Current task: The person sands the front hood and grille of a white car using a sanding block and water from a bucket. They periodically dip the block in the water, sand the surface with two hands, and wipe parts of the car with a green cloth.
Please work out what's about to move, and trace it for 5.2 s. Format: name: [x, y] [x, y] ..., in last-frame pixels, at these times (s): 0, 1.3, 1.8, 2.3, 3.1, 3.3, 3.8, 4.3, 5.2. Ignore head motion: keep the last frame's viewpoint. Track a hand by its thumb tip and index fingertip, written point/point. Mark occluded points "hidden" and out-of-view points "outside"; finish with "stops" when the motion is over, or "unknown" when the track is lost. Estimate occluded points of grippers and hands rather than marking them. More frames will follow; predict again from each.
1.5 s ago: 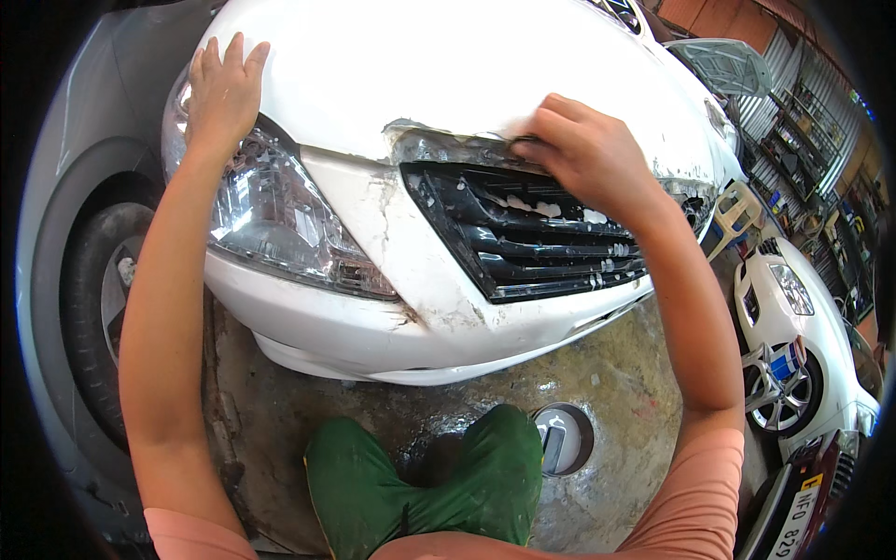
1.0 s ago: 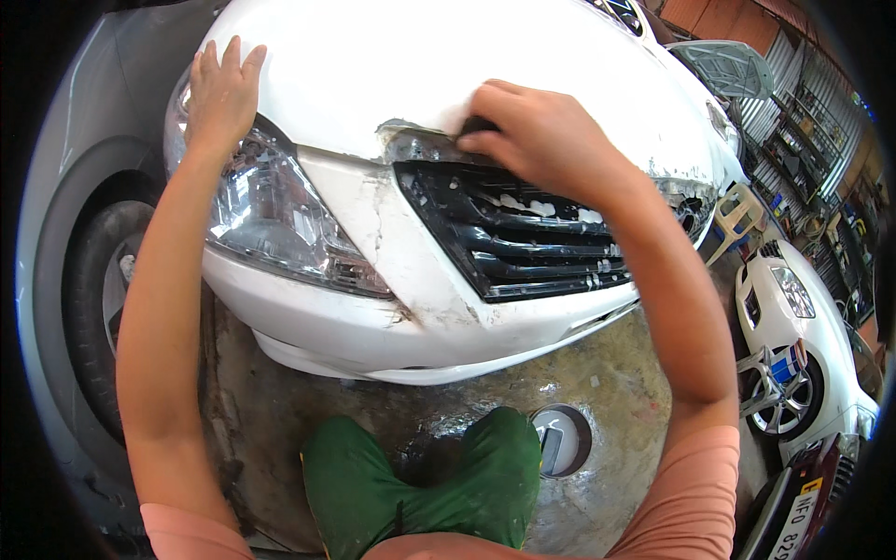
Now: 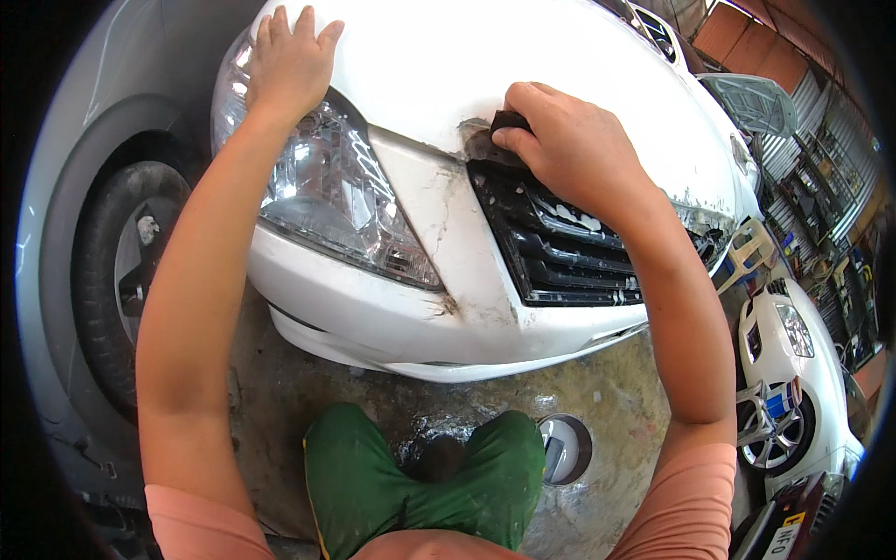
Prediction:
dark sanding block: [508, 123] [471, 97] [483, 149] [597, 434] [562, 456] [553, 458] [536, 467] [543, 472] [559, 328]
right hand: [495, 129]/[513, 116] [471, 111]/[484, 102] [497, 165]/[511, 152] [606, 419]/[610, 417] [556, 456]/[559, 460] [554, 458]/[557, 462] [534, 462]/[545, 461] [538, 474]/[539, 476] [591, 333]/[590, 350]

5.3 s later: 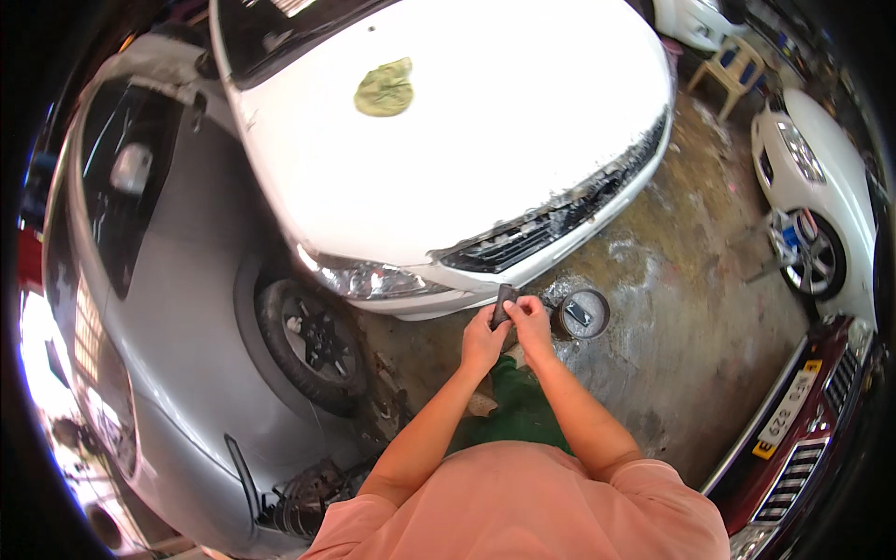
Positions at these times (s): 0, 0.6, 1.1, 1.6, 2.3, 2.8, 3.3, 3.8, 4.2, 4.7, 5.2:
dark sanding block: [504, 302] [562, 287] [544, 262] [507, 233] [546, 212] [479, 244] [503, 232] [487, 241] [470, 251] [528, 224] [501, 233]
left hand: [509, 323]/[504, 310] [558, 285]/[554, 285] [580, 201]/[579, 191] [542, 116]/[556, 91] stops
right hand: [508, 302]/[513, 304] [558, 291]/[559, 299] [548, 257]/[541, 261] [513, 224]/[510, 232] [540, 211]/[538, 218] [483, 236]/[481, 244] [504, 226]/[503, 234] [486, 242]/[482, 250] [467, 247]/[465, 256] [522, 223]/[519, 231] [508, 228]/[505, 236]

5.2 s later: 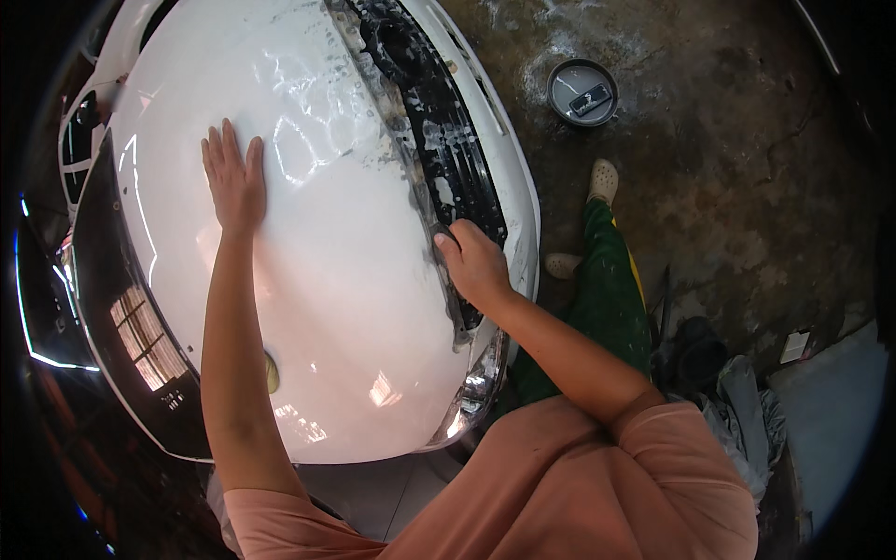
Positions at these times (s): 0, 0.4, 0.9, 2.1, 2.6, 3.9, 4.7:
dark sanding block: [444, 235] [436, 201] [399, 89] [420, 155] [413, 127] [429, 181] [436, 165]
right hand: [436, 223]/[450, 226] [428, 199]/[442, 204] [397, 102]/[410, 106] [408, 149]/[420, 149] [405, 124]/[420, 126] [420, 171]/[435, 174] [427, 173]/[443, 177]

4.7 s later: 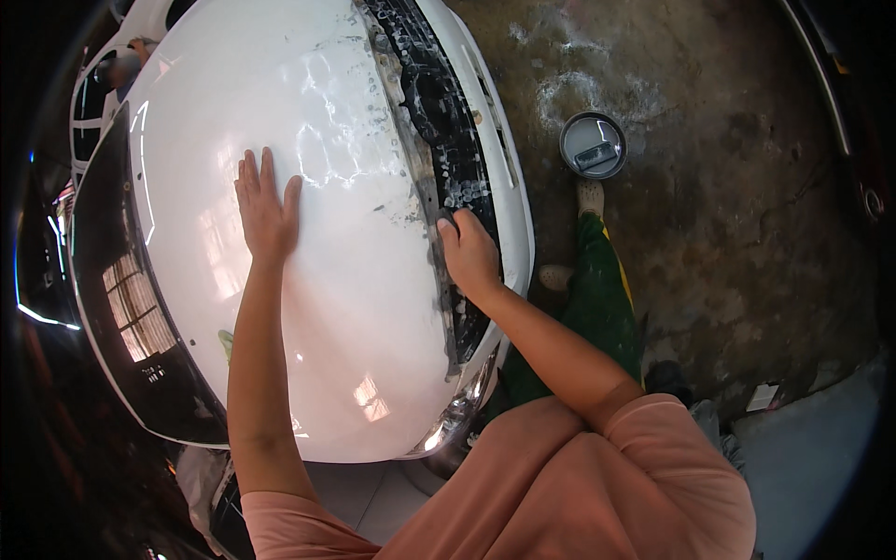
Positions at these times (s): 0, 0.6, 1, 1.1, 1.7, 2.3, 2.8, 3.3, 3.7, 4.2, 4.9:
dark sanding block: [449, 221] [442, 170] [432, 158] [431, 133] [434, 138] [420, 177] [423, 188] [408, 150] [404, 118] [398, 92] [388, 51]
right hand: [441, 228]/[454, 233] [437, 169]/[450, 175] [429, 156]/[442, 158] [430, 142]/[444, 146] [429, 149]/[444, 154] [415, 172]/[429, 176] [410, 172]/[422, 173] [398, 142]/[410, 139] [396, 125]/[407, 123] [394, 91]/[406, 95] [385, 52]/[400, 56]

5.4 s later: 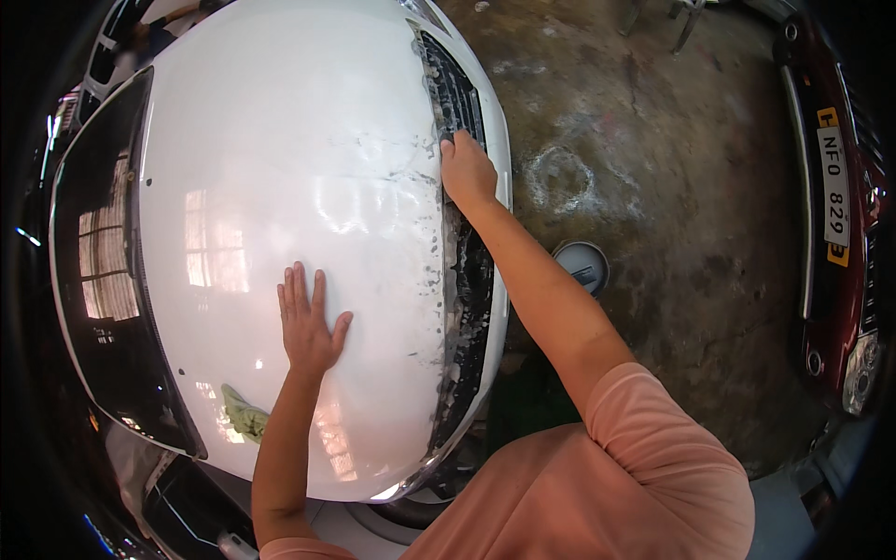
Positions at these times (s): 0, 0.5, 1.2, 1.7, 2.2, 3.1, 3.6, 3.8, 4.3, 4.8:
dark sanding block: [448, 140] [447, 183] [454, 167] [445, 189] [453, 146] [682, 368] [791, 313] [803, 282] [788, 185] outside
left hand: [346, 311]/[317, 271] [345, 319]/[316, 279] [344, 315]/[315, 275] [341, 319]/[312, 281] [344, 315]/[316, 276] [474, 323]/[447, 295] [785, 321]/[778, 311] [791, 291]/[785, 282] [781, 184]/[777, 173] [690, 18]/outside
right hand: [444, 148]/[455, 156] [441, 181]/[451, 186] [445, 175]/[455, 183] [440, 178]/[449, 185] [446, 150]/[454, 159] [684, 358]/[682, 342] [799, 312]/[792, 290] [813, 290]/[808, 275] [787, 200]/[776, 192] outside/[651, 0]

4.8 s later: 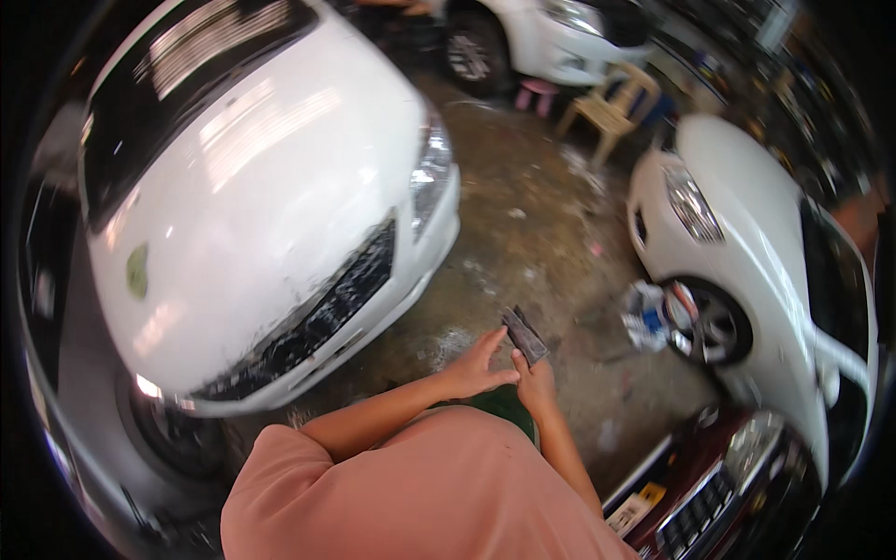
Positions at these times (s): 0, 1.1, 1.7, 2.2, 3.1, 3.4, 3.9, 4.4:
dark sanding block: [524, 336] [375, 293] [316, 276] [296, 300] [274, 328] [298, 301] [272, 329] [273, 328]
left hand: [513, 376]/[502, 328] [381, 299]/[363, 301] [336, 273]/[306, 290] [302, 287]/[288, 318] [285, 306]/[277, 334] [301, 290]/[292, 318] [280, 310]/[274, 337] [283, 304]/[278, 334]
right hand: [513, 352]/[515, 343] [408, 279]/[381, 281] [250, 235]/[230, 229] [249, 240]/[227, 232] stops

